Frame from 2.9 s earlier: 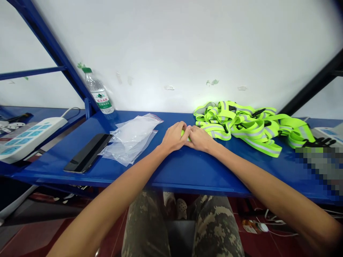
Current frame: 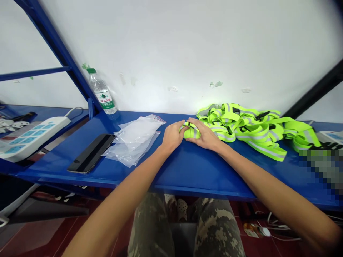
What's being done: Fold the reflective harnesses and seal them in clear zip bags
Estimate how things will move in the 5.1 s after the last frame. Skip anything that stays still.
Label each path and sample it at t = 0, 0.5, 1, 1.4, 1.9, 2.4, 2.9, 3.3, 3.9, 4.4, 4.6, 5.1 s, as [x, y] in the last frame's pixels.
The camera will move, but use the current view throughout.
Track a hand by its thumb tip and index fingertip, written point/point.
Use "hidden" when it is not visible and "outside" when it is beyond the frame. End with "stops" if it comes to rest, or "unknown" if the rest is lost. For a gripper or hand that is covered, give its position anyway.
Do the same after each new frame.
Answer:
folded neon reflective harness: [191, 131] [191, 135] [191, 135] [187, 134] [189, 130] [195, 128] [202, 125] [199, 129] [199, 133] [194, 131] [192, 131] [189, 130]
clear zip bag: [143, 128] [143, 128] [143, 128] [144, 129] [148, 128] [162, 125] [175, 122] [174, 117] [175, 118] [176, 121] [176, 122] [177, 123]
left hand: [187, 127]/[187, 122] [186, 128]/[184, 122] [181, 125]/[181, 119] [172, 125]/[172, 121] [179, 134]/[176, 132] [180, 131]/[182, 127] [183, 131]/[183, 122] [181, 126]/[182, 118] [188, 128]/[192, 122] [196, 131]/[200, 125] stops
right hand: [187, 140]/[186, 121] [191, 127]/[183, 124] [189, 130]/[184, 124] [189, 132]/[183, 126] [187, 135]/[185, 127] [196, 130]/[195, 121] [202, 125]/[205, 115] [198, 130]/[200, 119] [193, 133]/[195, 125] [193, 131]/[197, 125] [190, 132]/[192, 121] [194, 131]/[185, 127]

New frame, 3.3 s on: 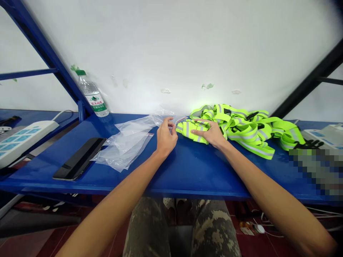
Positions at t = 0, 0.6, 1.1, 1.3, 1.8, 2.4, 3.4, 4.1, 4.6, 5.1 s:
folded neon reflective harness: [192, 131] [192, 135] [187, 133] [184, 133] [181, 132] [184, 133] [181, 128] [182, 128] [176, 125] [178, 124]
clear zip bag: [166, 119] [167, 120] [167, 123] [167, 124] [169, 125] [173, 125] [177, 125] [179, 125] stops
left hand: [174, 128]/[174, 120] [181, 130]/[184, 124] [188, 133]/[192, 127] [187, 132]/[191, 127] [187, 133]/[191, 128] [183, 134]/[185, 127] [191, 139]/[187, 124] [184, 138]/[188, 121] [175, 135]/[181, 123] [179, 136]/[181, 127]
right hand: [190, 132]/[193, 121] [185, 135]/[188, 126] [185, 133]/[189, 127] [183, 133]/[185, 123] [187, 133]/[177, 129] [188, 139]/[183, 126] [190, 130]/[190, 126] [188, 130]/[190, 129] [190, 133]/[191, 135] [194, 136]/[189, 136]

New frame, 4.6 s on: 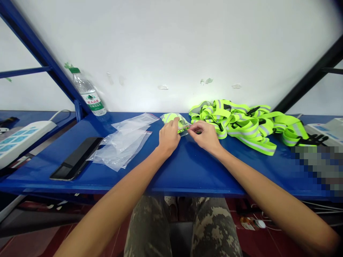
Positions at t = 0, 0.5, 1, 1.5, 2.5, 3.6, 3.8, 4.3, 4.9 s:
left hand: [174, 132]/[179, 120] [178, 134]/[180, 124] [176, 139]/[178, 134] [172, 136]/[175, 136] [172, 140]/[172, 140] [171, 139]/[168, 141] [171, 141]/[168, 142] [173, 141]/[171, 141] [171, 143]/[173, 140]
right hand: [188, 130]/[190, 133] [193, 134]/[188, 133] [191, 139]/[187, 141] [192, 140]/[187, 139] [192, 136]/[190, 136] [193, 140]/[187, 141] [192, 140]/[188, 141] [187, 138]/[186, 136] [179, 142]/[177, 138]

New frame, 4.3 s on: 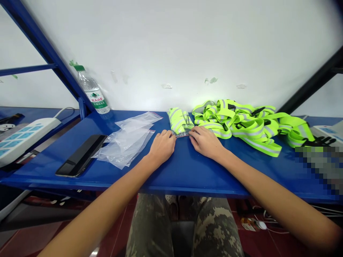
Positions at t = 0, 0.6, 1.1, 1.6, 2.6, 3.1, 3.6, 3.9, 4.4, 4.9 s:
folded neon reflective harness: [180, 120] [181, 119] [179, 119] [179, 119] [181, 118] [181, 119] [181, 119] [181, 119] [183, 117] [188, 118]
clear zip bag: [181, 122] [181, 121] [180, 120] [179, 122] [181, 121] [181, 121] [181, 121] [181, 121] [183, 119] [188, 120]
left hand: [177, 140]/[174, 140] [174, 142]/[176, 139] [174, 142]/[176, 139] [172, 142]/[173, 141] [175, 142]/[180, 138] [175, 142]/[179, 136] [174, 139]/[176, 136] [175, 138]/[175, 135] [181, 128]/[181, 126] [180, 125]/[182, 124]
right hand: [191, 137]/[189, 135] [183, 141]/[180, 137] [182, 140]/[180, 137] [188, 138]/[184, 136] [195, 138]/[188, 134] [198, 137]/[193, 133] [195, 134]/[192, 132] [194, 134]/[190, 130] [195, 129]/[192, 124] [196, 126]/[193, 125]

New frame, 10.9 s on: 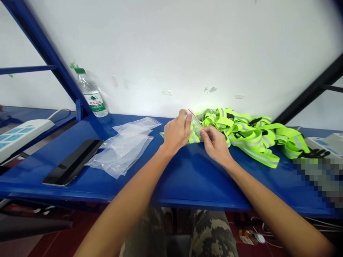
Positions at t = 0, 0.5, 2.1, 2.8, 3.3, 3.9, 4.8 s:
folded neon reflective harness: [186, 133] [193, 133] [188, 128] [182, 129] [178, 123] [175, 122] [175, 122]
clear zip bag: [188, 130] [195, 131] [189, 128] [183, 129] [179, 123] [176, 122] [176, 122]
stack of clear zip bags: [123, 147] [123, 147] [123, 147] [125, 146] [124, 147] [124, 151] [142, 140]
left hand: [192, 116]/[189, 116] [192, 122]/[186, 129] [184, 117]/[180, 122] [172, 123]/[163, 112] [170, 130]/[161, 118] [165, 135]/[153, 130] [190, 141]/[192, 126]
right hand: [201, 131]/[201, 135] [203, 128]/[205, 127] [190, 126]/[195, 122] [178, 145]/[179, 141] [176, 134]/[178, 132] [179, 137]/[177, 132] [201, 136]/[204, 128]

